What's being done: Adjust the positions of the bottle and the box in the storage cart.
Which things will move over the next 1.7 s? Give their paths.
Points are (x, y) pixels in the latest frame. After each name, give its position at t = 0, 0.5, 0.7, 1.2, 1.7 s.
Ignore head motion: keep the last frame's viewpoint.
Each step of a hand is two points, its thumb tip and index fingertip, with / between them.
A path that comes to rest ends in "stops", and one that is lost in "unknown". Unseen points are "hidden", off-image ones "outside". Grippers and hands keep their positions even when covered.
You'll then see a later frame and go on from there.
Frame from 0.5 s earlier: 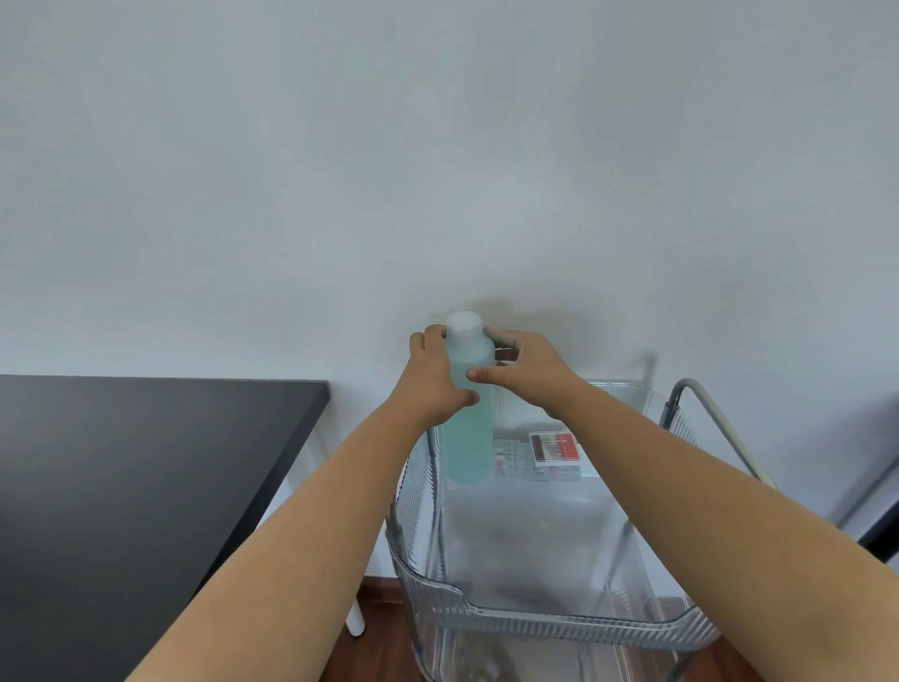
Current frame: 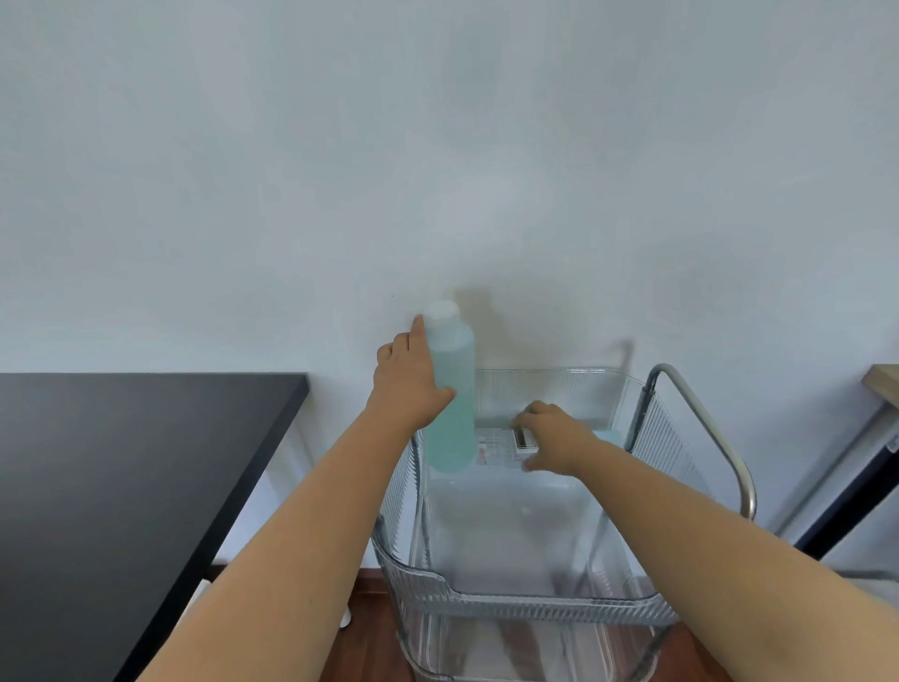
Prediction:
left hand: (454, 386)/(413, 315) (450, 386)/(415, 315) (450, 386)/(414, 316) (452, 385)/(413, 316) (436, 426)/(394, 354)
right hand: (523, 469)/(513, 426) (535, 450)/(512, 420) (525, 462)/(510, 419) (515, 458)/(504, 422) (619, 384)/(618, 355)

